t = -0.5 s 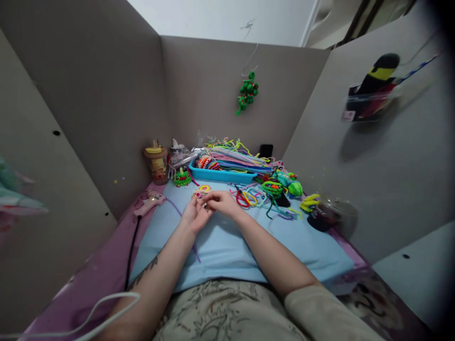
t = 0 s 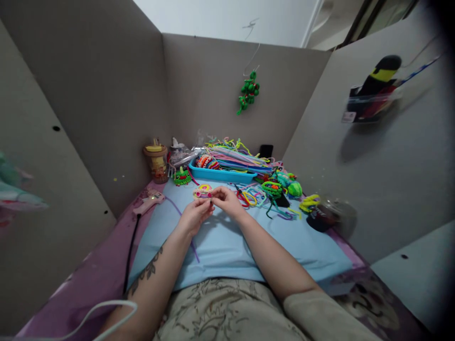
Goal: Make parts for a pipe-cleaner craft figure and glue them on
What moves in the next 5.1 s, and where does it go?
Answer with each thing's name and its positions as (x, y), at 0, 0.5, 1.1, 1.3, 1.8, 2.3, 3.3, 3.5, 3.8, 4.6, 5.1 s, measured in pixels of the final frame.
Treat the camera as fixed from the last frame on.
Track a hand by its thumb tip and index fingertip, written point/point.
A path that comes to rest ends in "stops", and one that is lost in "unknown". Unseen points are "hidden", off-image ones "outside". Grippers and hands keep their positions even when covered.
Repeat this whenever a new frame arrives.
purple pipe cleaner: (181, 214) (181, 214) (181, 214) (181, 214) (181, 214) (181, 214) (181, 214) (181, 214) (181, 214) (181, 214) (183, 229)
left hand: (212, 201)/(211, 201) (204, 199)/(205, 199) (196, 196)/(206, 192) (194, 196)/(209, 190) unknown
right hand: (211, 200)/(212, 195) (222, 191)/(221, 188) (204, 207)/(201, 207) (202, 208)/(202, 207) (216, 170)/(214, 173) (206, 159)/(202, 160) (207, 198)/(206, 202) (204, 203)/(204, 206) (223, 185)/(218, 183) (208, 206)/(203, 188) (175, 215)/(182, 212)

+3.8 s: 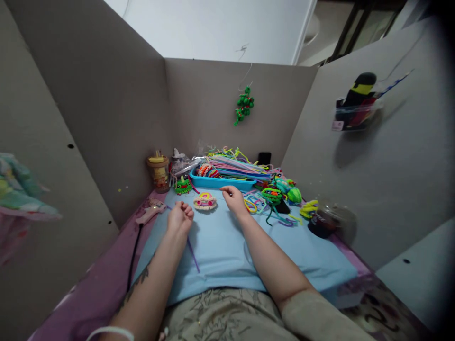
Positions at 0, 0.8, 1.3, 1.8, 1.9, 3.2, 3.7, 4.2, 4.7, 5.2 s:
purple pipe cleaner: (190, 244) (190, 244) (185, 237) (206, 208) (221, 194) hidden hidden hidden hidden hidden
pink hot glue gun: (151, 211) (151, 211) (151, 211) (151, 211) (151, 211) (147, 201) (216, 197) (215, 194) (226, 208) (229, 217)
left hand: (184, 201)/(183, 204) (183, 189)/(181, 196) (150, 187)/(151, 194) (138, 191)/(141, 198) (136, 192)/(140, 197) (118, 191)/(117, 199) (175, 195)/(174, 194) (182, 199)/(180, 196) (195, 206)/(195, 204) (199, 201)/(197, 203)
right hand: (224, 192)/(219, 191) (209, 214)/(205, 197) (178, 224)/(184, 221) (201, 204)/(202, 204) (209, 188)/(209, 190) (148, 209)/(145, 211) (209, 211)/(210, 209) (206, 202)/(209, 199) (215, 212)/(215, 203) (220, 219)/(220, 219)

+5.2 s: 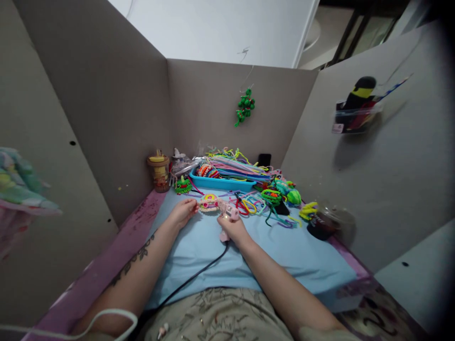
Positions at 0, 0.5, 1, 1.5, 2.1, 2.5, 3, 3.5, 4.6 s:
pink hot glue gun: (228, 216) (221, 216) stops
left hand: (199, 201)/(197, 202) (195, 196)/(193, 196) (199, 196)/(198, 201) (198, 194)/(198, 199) (201, 196)/(199, 201) (203, 196)/(201, 203) (203, 196)/(202, 204) (205, 198)/(200, 206) (208, 206)/(203, 213)

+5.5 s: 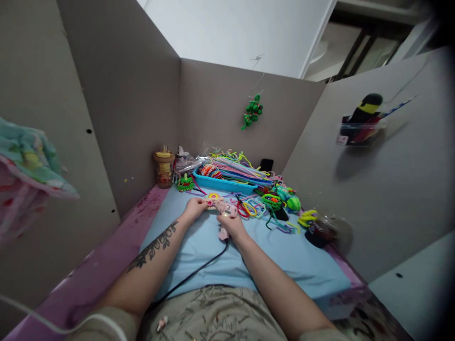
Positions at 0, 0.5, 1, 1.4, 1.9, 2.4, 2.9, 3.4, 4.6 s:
left hand: (210, 204)/(206, 209) (210, 204)/(207, 209) (211, 202)/(208, 209) (211, 201)/(206, 210) (209, 200)/(206, 206) (209, 202)/(207, 200) (209, 199)/(210, 200) stops
right hand: (219, 218)/(221, 218) (218, 213)/(216, 205) (217, 213)/(215, 208) (217, 212)/(216, 207) (218, 212)/(217, 205) (221, 211)/(221, 205) stops

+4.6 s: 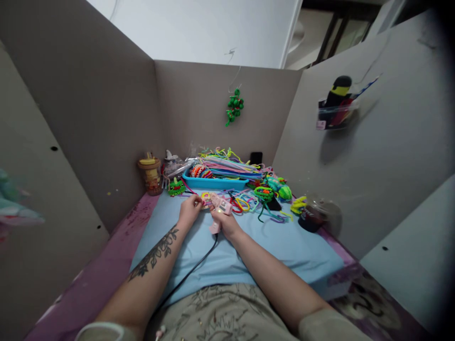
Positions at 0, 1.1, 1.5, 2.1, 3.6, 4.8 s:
pink and yellow pipe-cleaner figure: (207, 201) (205, 200) (205, 201) (205, 201) (205, 200) (199, 214)

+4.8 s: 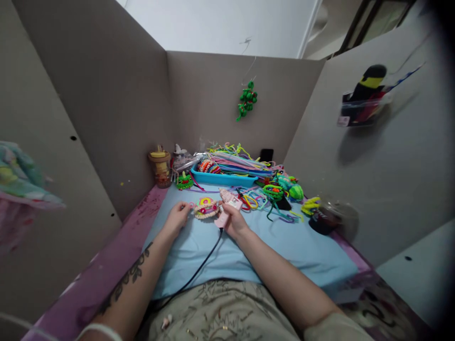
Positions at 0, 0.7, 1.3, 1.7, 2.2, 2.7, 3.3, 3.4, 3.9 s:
pink hot glue gun: (229, 204) (225, 211) (224, 212) (219, 207) stops
right hand: (223, 206)/(222, 202) (216, 216)/(215, 208) (214, 218)/(213, 203) (210, 216)/(213, 196) (208, 213)/(204, 198) stops

